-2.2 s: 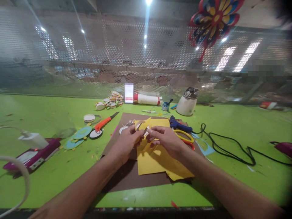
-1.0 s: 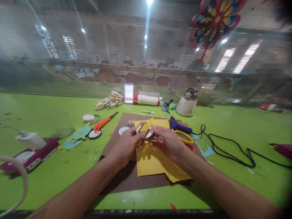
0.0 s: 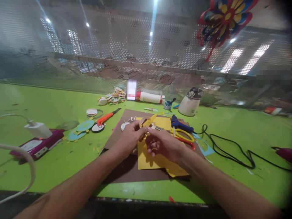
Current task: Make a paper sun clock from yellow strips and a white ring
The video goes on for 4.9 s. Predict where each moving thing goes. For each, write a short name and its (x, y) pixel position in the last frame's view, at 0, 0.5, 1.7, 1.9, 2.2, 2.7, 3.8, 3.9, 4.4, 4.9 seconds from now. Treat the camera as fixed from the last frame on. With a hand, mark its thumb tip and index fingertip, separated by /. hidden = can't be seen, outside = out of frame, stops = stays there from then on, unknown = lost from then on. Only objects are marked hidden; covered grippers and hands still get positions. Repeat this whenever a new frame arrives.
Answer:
white ring with yellow paper strips: (147, 127) (146, 127) (153, 144) (156, 147) (156, 149) (156, 146) (144, 127) (144, 127) (145, 130) (145, 132)
blue hot glue gun: (180, 125) (180, 125) (180, 125) (180, 125) (180, 125) (180, 125) (179, 124) (178, 124) (177, 123) (189, 112)
left hand: (151, 128)/(151, 129) (151, 129)/(149, 133) (156, 145)/(158, 145) (156, 148)/(156, 148) (158, 148)/(153, 149) (158, 147)/(157, 148) (147, 129)/(147, 129) (147, 130)/(147, 130) (148, 131)/(146, 132) (149, 133)/(148, 131)
right hand: (147, 127)/(145, 140) (145, 131)/(144, 144) (150, 135)/(152, 136) (148, 136)/(154, 138) (148, 138)/(154, 138) (153, 128)/(156, 133) (183, 125)/(182, 121) (181, 127)/(181, 123) (180, 128)/(178, 123) (188, 116)/(186, 114)

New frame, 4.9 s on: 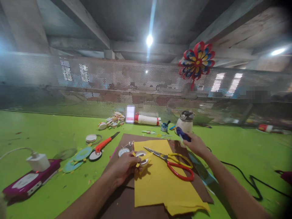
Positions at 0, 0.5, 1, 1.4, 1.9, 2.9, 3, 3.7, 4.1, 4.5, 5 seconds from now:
blue hot glue gun: (183, 135) (166, 144) (161, 148) (159, 149) (158, 150) (157, 151) stops
left hand: (145, 160)/(144, 158) (141, 154)/(142, 149) (143, 157)/(144, 154) (142, 157)/(143, 154) (142, 157)/(141, 156) (140, 158)/(141, 153) (140, 158)/(140, 153) (140, 159)/(139, 156) stops
right hand: (183, 140)/(181, 137) (171, 153)/(169, 161) (164, 155)/(166, 166) (162, 156)/(164, 165) (162, 156)/(165, 166) (160, 158)/(163, 168) (159, 158)/(164, 168) (159, 160)/(165, 170) stops

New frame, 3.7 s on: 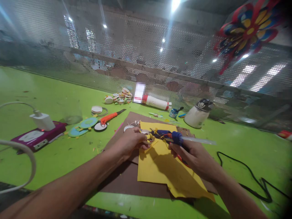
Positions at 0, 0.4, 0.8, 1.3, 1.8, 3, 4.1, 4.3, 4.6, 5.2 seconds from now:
white ring with yellow paper strips: (147, 136) (147, 137) (147, 137) (147, 137) (148, 137) (147, 137) (148, 134) (147, 136) (147, 136) (153, 141)
blue hot glue gun: (169, 136) (169, 136) (169, 135) (169, 136) (169, 136) (169, 137) (191, 132) (182, 132) (181, 134) (187, 139)
left hand: (148, 139)/(147, 136) (148, 139)/(146, 137) (147, 139)/(147, 137) (147, 139)/(148, 137) (147, 140)/(148, 138) (148, 140)/(148, 138) (150, 136)/(150, 131) (151, 137)/(150, 131) (151, 137)/(150, 132) (154, 145)/(155, 136)
right hand: (172, 145)/(174, 155) (171, 144)/(174, 154) (171, 144)/(176, 155) (171, 144)/(176, 155) (172, 145)/(171, 150) (172, 146)/(172, 151) (187, 135)/(188, 132) (182, 133)/(183, 130) (184, 132)/(184, 129) (161, 140)/(159, 141)

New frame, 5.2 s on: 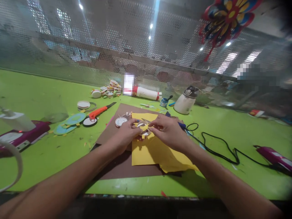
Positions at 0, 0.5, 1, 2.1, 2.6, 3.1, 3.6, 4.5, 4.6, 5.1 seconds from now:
left hand: (144, 133)/(146, 124) (145, 136)/(147, 129) (146, 137)/(146, 130) (146, 137)/(143, 131) (145, 136)/(143, 130) (143, 138)/(147, 130) stops
right hand: (151, 127)/(149, 128) (146, 131)/(146, 132) (148, 133)/(146, 134) (146, 131)/(148, 136) (145, 132)/(147, 135) (144, 134)/(142, 131) (146, 131)/(143, 130) (145, 128)/(146, 134) (147, 126)/(146, 131) (152, 121)/(150, 124)

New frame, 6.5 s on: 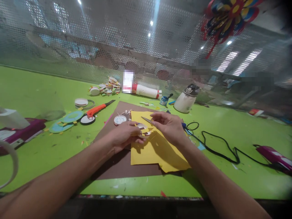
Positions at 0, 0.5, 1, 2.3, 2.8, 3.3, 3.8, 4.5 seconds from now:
right hand: (152, 122)/(150, 116) (150, 124)/(147, 119) (149, 125)/(145, 120) (148, 126)/(145, 120) (153, 122)/(149, 117) (152, 126)/(149, 124) (152, 125)/(150, 126) (162, 120)/(157, 118)

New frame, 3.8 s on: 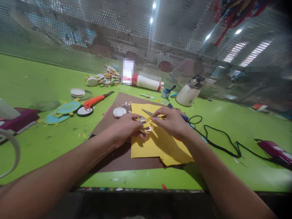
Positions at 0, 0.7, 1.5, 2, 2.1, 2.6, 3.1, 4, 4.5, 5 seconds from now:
left hand: (147, 129)/(149, 124) (147, 126)/(150, 117) (148, 128)/(153, 121) (148, 128)/(153, 121) (147, 128)/(153, 121) (147, 129)/(149, 123) (147, 129)/(149, 123) (150, 128)/(153, 120) (151, 130)/(156, 117) (151, 128)/(156, 120)
right hand: (154, 118)/(151, 119) (165, 112)/(159, 110) (153, 121)/(150, 120) (153, 120)/(151, 120) (153, 120)/(151, 120) (152, 119)/(149, 119) (152, 115)/(151, 110) (151, 118)/(152, 104) (153, 115)/(151, 106) (160, 108)/(155, 104)

